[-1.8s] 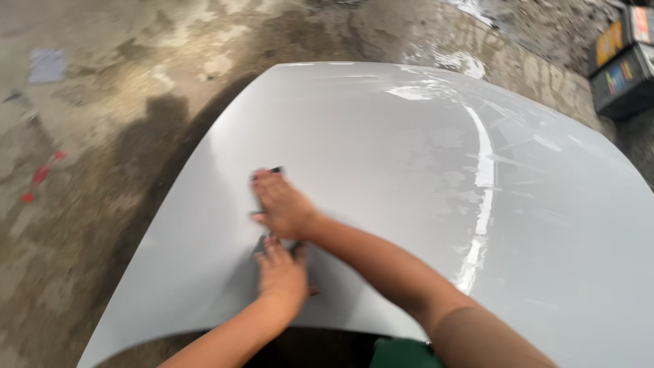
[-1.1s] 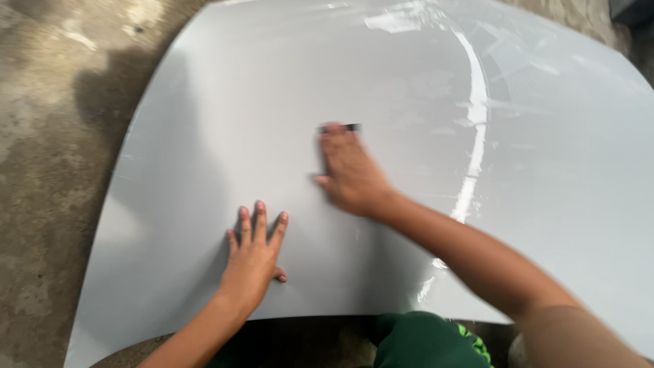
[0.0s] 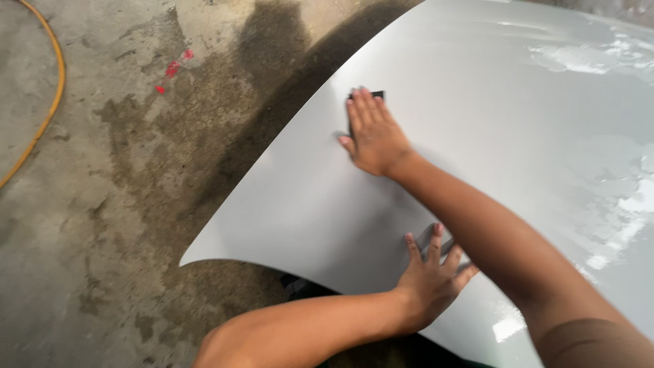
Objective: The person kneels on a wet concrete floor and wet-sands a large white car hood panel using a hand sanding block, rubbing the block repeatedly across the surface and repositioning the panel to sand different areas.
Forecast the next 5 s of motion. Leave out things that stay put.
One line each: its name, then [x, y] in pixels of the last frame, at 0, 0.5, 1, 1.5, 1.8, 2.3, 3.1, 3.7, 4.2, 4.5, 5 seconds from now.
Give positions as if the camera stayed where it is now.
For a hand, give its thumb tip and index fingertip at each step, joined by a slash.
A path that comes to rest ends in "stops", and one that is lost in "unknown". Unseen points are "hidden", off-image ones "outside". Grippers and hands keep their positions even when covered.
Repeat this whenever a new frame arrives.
black sanding block: [367, 107] [444, 142] [462, 151] [482, 168] [576, 255] [651, 272] [553, 173] [368, 83] [649, 289] [535, 122] [548, 126]
white car hood panel: [501, 174] [515, 213] [517, 220] [510, 213] [504, 210] [535, 198] stops
left hand: [442, 294]/[474, 259] [230, 185]/[216, 193] [238, 197]/[229, 213] [236, 174]/[224, 189] [237, 161]/[223, 178] [408, 269]/[433, 205] [419, 287]/[452, 223] [428, 290]/[461, 225] [424, 288]/[458, 223] [420, 290]/[453, 226] [417, 287]/[449, 224]
right hand: [348, 137]/[359, 100] [412, 174]/[429, 135] [429, 185]/[444, 145] [448, 198]/[473, 159] [533, 265]/[570, 231] [583, 278]/[628, 246] [510, 204]/[539, 168] [348, 113]/[362, 78] [591, 296]/[629, 258] [501, 150]/[524, 114] [515, 153]/[541, 119]

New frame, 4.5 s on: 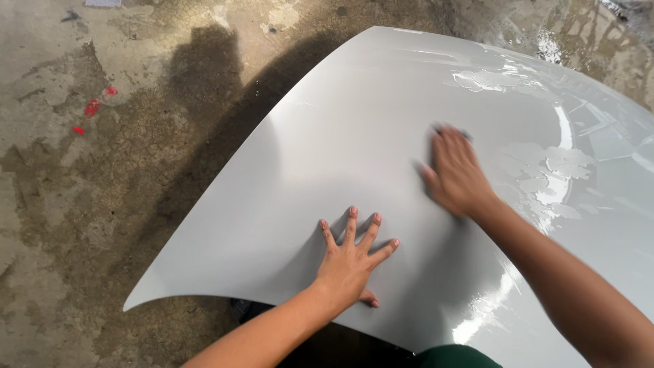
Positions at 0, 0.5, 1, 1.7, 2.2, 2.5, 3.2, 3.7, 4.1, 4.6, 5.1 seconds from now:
black sanding block: [451, 141] [461, 144] [450, 154] [618, 197] [358, 100] [526, 140] [600, 165] [464, 131] [539, 187] [566, 228] [411, 168]
left hand: [375, 308]/[397, 241] [372, 305]/[393, 239] [372, 306]/[394, 240] [374, 305]/[393, 239] [365, 303]/[386, 238] [365, 303]/[386, 238] [367, 304]/[388, 239] [365, 305]/[388, 240] [367, 303]/[387, 238] [359, 296]/[380, 233] [329, 267]/[318, 209]
right hand: [427, 167]/[441, 135] [439, 169]/[455, 138] [423, 181]/[440, 148] [568, 194]/[595, 168] [331, 115]/[355, 87] [486, 140]/[518, 115] [559, 141]/[601, 136] [440, 142]/[463, 116] [503, 186]/[538, 169] [526, 235]/[556, 213] [375, 182]/[404, 151]

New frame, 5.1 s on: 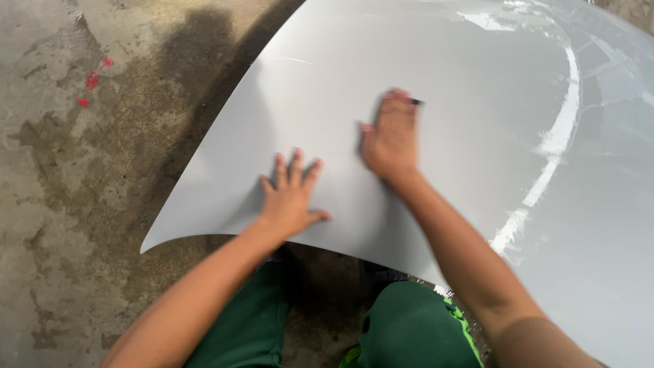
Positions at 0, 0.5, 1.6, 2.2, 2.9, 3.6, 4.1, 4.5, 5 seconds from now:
black sanding block: [402, 108] [610, 227] [561, 157] [294, 47] [533, 46] [577, 45] outside [522, 17] [355, 4]
white car hood panel: [465, 138] [454, 128] [437, 121] [439, 127] [440, 144] stops
left hand: [328, 212]/[314, 158] [202, 153]/[194, 155] [233, 139]/[211, 126] [222, 141]/[216, 149] [408, 186]/[420, 156] [402, 173]/[411, 137] [401, 178]/[410, 143] [401, 174]/[412, 136] [397, 173]/[405, 140]
right hand: [367, 126]/[394, 92] [564, 209]/[601, 195] [520, 150]/[550, 127] [266, 57]/[283, 23] [496, 47]/[526, 27] [539, 26]/[566, 21] outside [493, 11]/outside [331, 14]/outside

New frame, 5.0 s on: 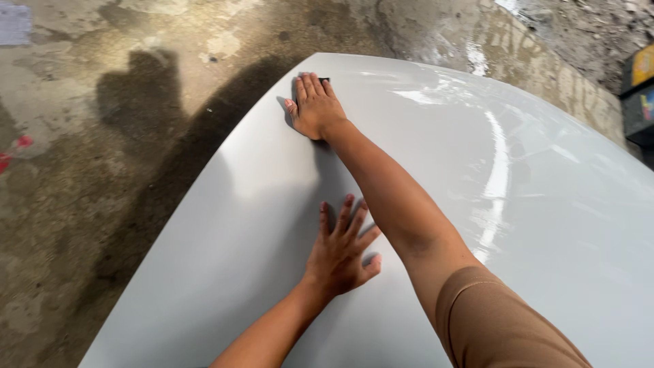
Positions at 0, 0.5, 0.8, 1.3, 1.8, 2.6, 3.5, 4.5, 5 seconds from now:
black sanding block: [317, 88] [475, 116] [356, 120] [486, 151] [299, 107] [382, 78] [312, 62] [362, 91] [321, 86]
left hand: [375, 257]/[379, 221] [376, 253]/[372, 207] [373, 253]/[354, 210] [378, 246]/[360, 207] [379, 252]/[370, 204] [390, 259]/[374, 216] [388, 261]/[372, 220] [391, 268]/[372, 225] [392, 267]/[373, 224]
right hand: [294, 98]/[306, 73] [445, 110]/[465, 94] [338, 135]/[348, 104] [454, 146]/[481, 127] [272, 121]/[288, 93] [354, 74]/[373, 58] [286, 59]/[298, 51] [357, 111]/[345, 85] [313, 106]/[309, 87]

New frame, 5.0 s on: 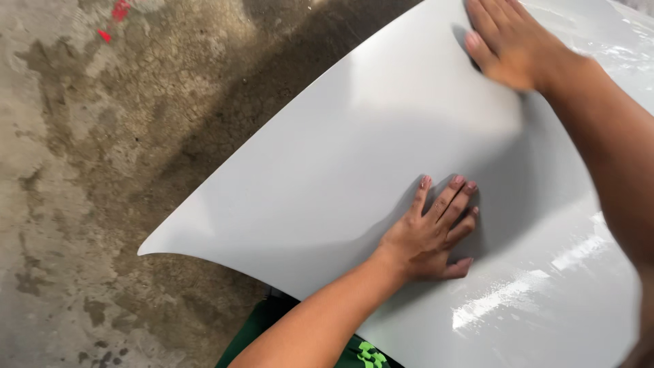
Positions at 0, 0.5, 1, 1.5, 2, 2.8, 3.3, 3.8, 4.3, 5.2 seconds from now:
black sanding block: [490, 8] [455, 4] outside [415, 106] [411, 164] [330, 131] [337, 174] [346, 202] [288, 172] [278, 233]
white car hood panel: [511, 194] [511, 194] [511, 194] [511, 194] [484, 190] [467, 199] [461, 195] [453, 204] [446, 200] [403, 211]
left hand: [470, 263]/[470, 209] [470, 255]/[472, 205] [443, 261]/[500, 196] [396, 291]/[414, 233] [199, 189]/[204, 200] [199, 189]/[212, 203] [199, 189]/[213, 205] [179, 202]/[194, 221] [178, 205]/[193, 224] [173, 216]/[203, 215]

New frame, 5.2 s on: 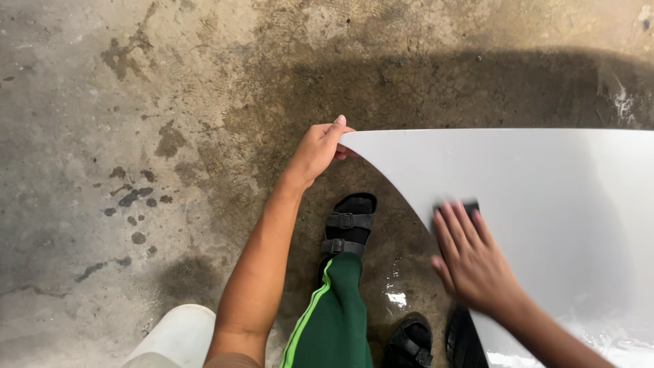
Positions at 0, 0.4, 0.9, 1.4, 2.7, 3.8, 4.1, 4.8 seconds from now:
black sanding block: [458, 218] [422, 177] [354, 115] [354, 128] [427, 198] [455, 227] [432, 121] [486, 119]
white car hood panel: [598, 286] [594, 274] [573, 260] [571, 259] [612, 282] [618, 285] [623, 290] [642, 303]
left hand: [341, 118]/[357, 138] [326, 122]/[357, 136] [310, 124]/[348, 144] [303, 127]/[353, 135] [344, 123]/[346, 138] [365, 120]/[355, 137] [395, 118]/[379, 140] [392, 119]/[377, 138]
right hand: [428, 253]/[436, 207] [394, 212]/[402, 165] [336, 156]/[339, 111] [338, 174]/[345, 128] [403, 239]/[408, 190] [429, 263]/[437, 214] [408, 181]/[426, 131] [443, 160]/[482, 112]

